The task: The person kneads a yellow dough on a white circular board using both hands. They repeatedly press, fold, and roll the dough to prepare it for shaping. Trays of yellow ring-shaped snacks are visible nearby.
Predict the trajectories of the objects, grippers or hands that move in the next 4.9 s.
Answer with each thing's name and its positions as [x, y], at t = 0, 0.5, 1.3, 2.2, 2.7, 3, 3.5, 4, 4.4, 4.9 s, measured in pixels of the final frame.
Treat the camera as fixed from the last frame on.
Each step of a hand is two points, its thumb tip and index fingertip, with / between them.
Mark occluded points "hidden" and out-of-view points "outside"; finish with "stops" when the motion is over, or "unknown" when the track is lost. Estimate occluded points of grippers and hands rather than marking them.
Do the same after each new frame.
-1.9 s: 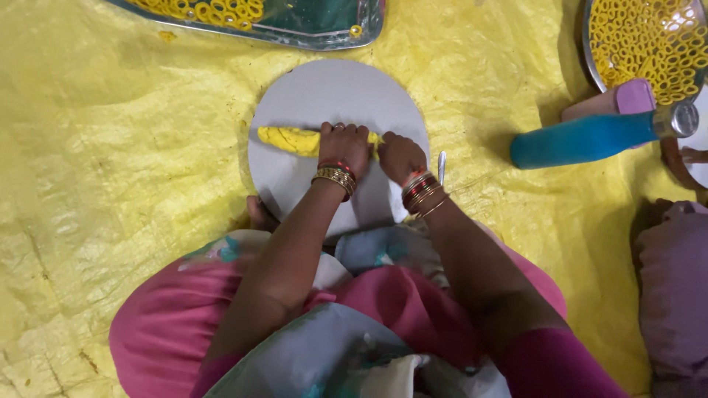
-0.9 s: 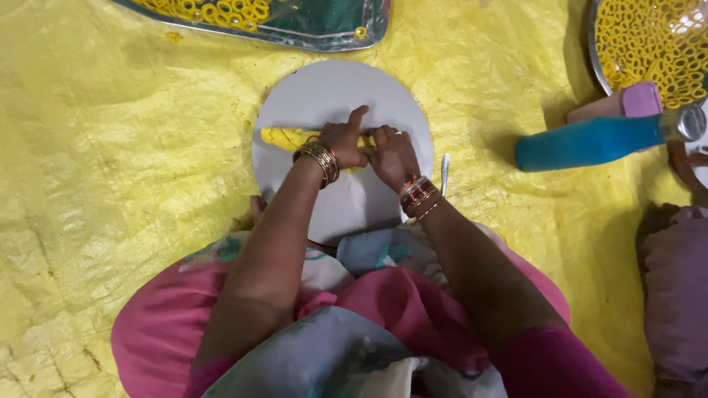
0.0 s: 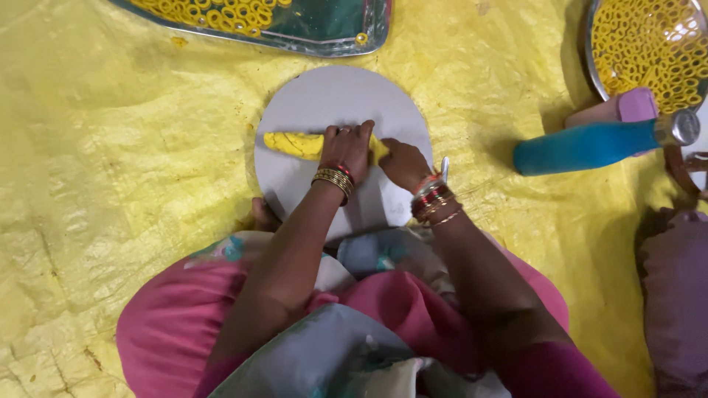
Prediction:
left hand: [361, 150]/[370, 122] [342, 157]/[337, 130] [353, 153]/[341, 137] [353, 158]/[336, 127] [345, 147]/[337, 127] [346, 153]/[338, 125] [359, 168]/[339, 133] [351, 146]/[340, 132] stops
right hand: [384, 155]/[383, 141] [373, 162]/[376, 149] [345, 164]/[362, 139] [359, 126]/[369, 132] [357, 161]/[373, 151] [344, 150]/[358, 111] [358, 122]/[363, 131] [365, 131]/[373, 134] [362, 167]/[374, 130] [356, 146]/[373, 128]

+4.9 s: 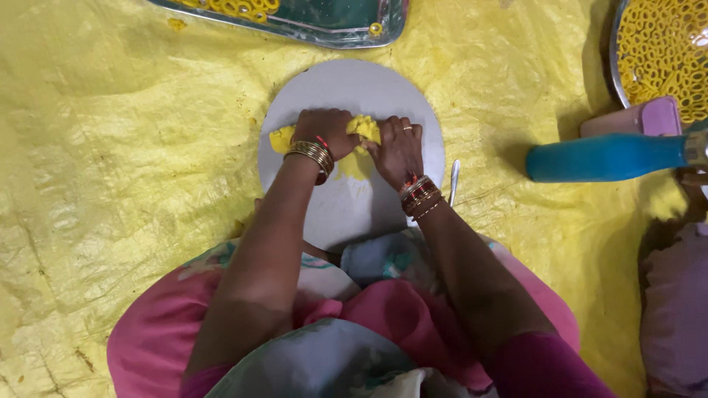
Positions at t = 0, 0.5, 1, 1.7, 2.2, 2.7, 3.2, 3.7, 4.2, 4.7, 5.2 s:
yellow dough: [333, 133] [334, 136] [333, 136] [341, 129] [339, 129] [335, 129] [363, 121] [354, 126] [354, 118] [354, 113] [357, 122]
left hand: [359, 140]/[346, 126] [371, 156]/[345, 125] [359, 143]/[350, 125] [350, 140]/[338, 118] [352, 132]/[337, 119] [351, 133]/[340, 114] [348, 140]/[342, 91] [349, 144]/[347, 115] [348, 120]/[337, 112] [349, 114]/[336, 108] [328, 150]/[338, 108]
right hand: [363, 142]/[381, 123] [368, 127]/[379, 125] [378, 137]/[389, 84] [359, 128]/[358, 113] [358, 115]/[362, 109] [362, 121]/[361, 109] [397, 132]/[386, 115] [360, 139]/[356, 115] [358, 118]/[366, 114] [358, 111]/[368, 112] [364, 149]/[365, 116]

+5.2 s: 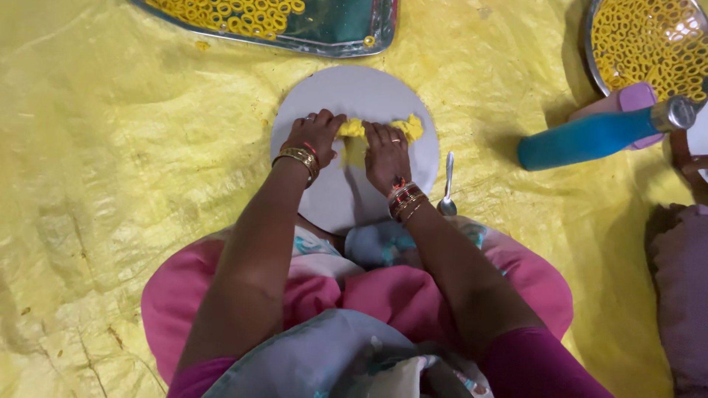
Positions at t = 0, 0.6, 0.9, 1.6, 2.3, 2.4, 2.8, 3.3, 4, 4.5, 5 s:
yellow dough: [361, 129] [357, 132] [356, 132] [355, 123] [366, 141] [364, 142] [368, 140] [366, 134] [365, 126] [362, 102] [374, 133]
left hand: [335, 157]/[343, 118] [332, 140]/[332, 120] [332, 140]/[326, 125] [336, 119]/[322, 121] [339, 154]/[323, 119] [336, 166]/[334, 134] [339, 152]/[335, 136] [338, 141]/[330, 135] [343, 128]/[329, 122] [344, 110]/[326, 104] [362, 145]/[370, 130]
right hand: [368, 153]/[367, 123] [353, 147]/[353, 116] [346, 138]/[343, 114] [343, 113]/[356, 113] [356, 154]/[352, 135] [357, 156]/[352, 131] [354, 153]/[355, 129] [349, 130]/[359, 126] [385, 140]/[389, 100] [385, 125]/[398, 121] [380, 155]/[382, 154]

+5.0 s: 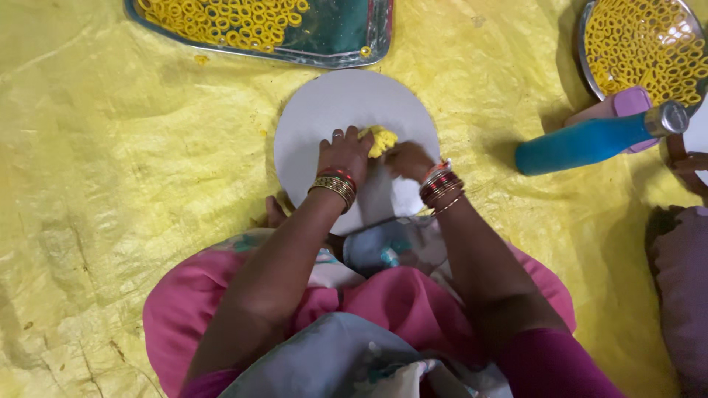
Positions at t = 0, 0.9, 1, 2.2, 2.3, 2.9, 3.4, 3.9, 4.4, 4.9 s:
yellow dough: [372, 143] [359, 163] [359, 161] [357, 152] [359, 156] [351, 125] [354, 128] [357, 128] [353, 120] [352, 116]
left hand: [360, 154]/[368, 139] [360, 182]/[345, 149] [355, 179]/[346, 151] [362, 165]/[347, 145] [364, 173]/[348, 146] [334, 147]/[340, 125] [350, 152]/[342, 109] [353, 145]/[349, 119] [352, 131]/[340, 120] [351, 129]/[336, 116]
right hand: [378, 164]/[380, 162] [360, 162]/[353, 141] [360, 159]/[353, 144] [363, 134]/[368, 134] [366, 142]/[371, 140] [381, 153]/[368, 130] [384, 132]/[383, 112] [364, 142]/[356, 114] [359, 128]/[363, 113] [359, 121]/[364, 109]

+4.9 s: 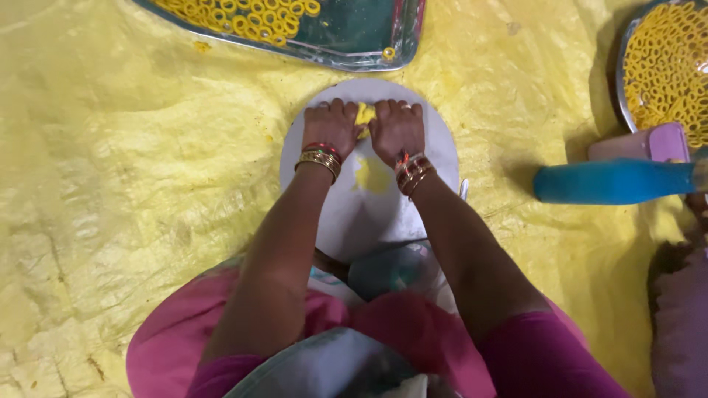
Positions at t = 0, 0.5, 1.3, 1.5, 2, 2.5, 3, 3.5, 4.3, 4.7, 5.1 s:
yellow dough: [365, 115] [365, 136] [365, 146] [366, 146] [364, 146] [366, 141] [365, 144] [362, 160] [355, 165] [352, 159] [351, 156]
left hand: [362, 129]/[347, 113] [357, 163]/[355, 122] [379, 167]/[382, 130] [379, 162]/[380, 134] [371, 150]/[369, 141] [372, 142]/[368, 133] [376, 164]/[368, 139] [369, 165]/[374, 156] [374, 163]/[372, 149] [377, 162]/[367, 149] [375, 160]/[371, 138]
right hand: [372, 122]/[379, 110] [386, 171]/[376, 137] [393, 165]/[394, 134] [383, 165]/[388, 132] [385, 153]/[390, 136] [386, 144]/[395, 132] [394, 165]/[391, 138] [391, 177]/[388, 157] [389, 154]/[389, 148] [391, 135]/[393, 136] [393, 135]/[393, 129]

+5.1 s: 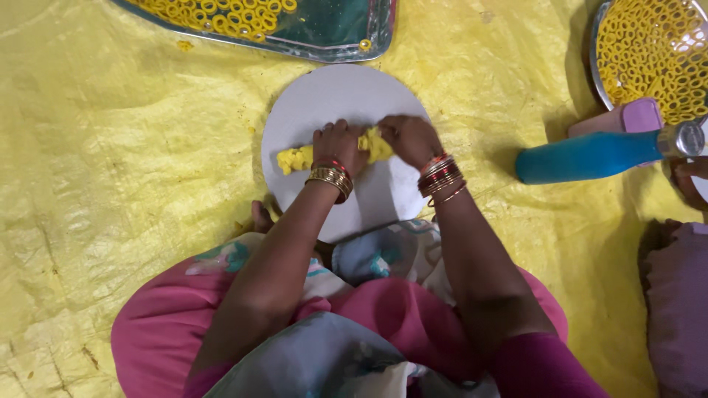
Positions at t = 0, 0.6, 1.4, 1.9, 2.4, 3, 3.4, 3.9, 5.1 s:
yellow dough: [341, 151] [353, 130] [350, 139] [352, 133] [359, 139] [368, 155] [368, 155] [369, 148] [357, 134]
left hand: [364, 154]/[359, 133] [348, 150]/[334, 116] [348, 157]/[334, 141] [343, 151]/[332, 135] [336, 173]/[335, 132] [329, 176]/[325, 159] [333, 164]/[326, 157] [332, 151]/[327, 141] [330, 139]/[327, 115]
right hand: [380, 128]/[379, 123] [410, 127]/[400, 114] [344, 145]/[352, 131] [342, 139]/[352, 130] [357, 164]/[359, 131] [337, 177]/[337, 149] [338, 159]/[340, 149] [338, 144]/[342, 140] [333, 147]/[341, 118]

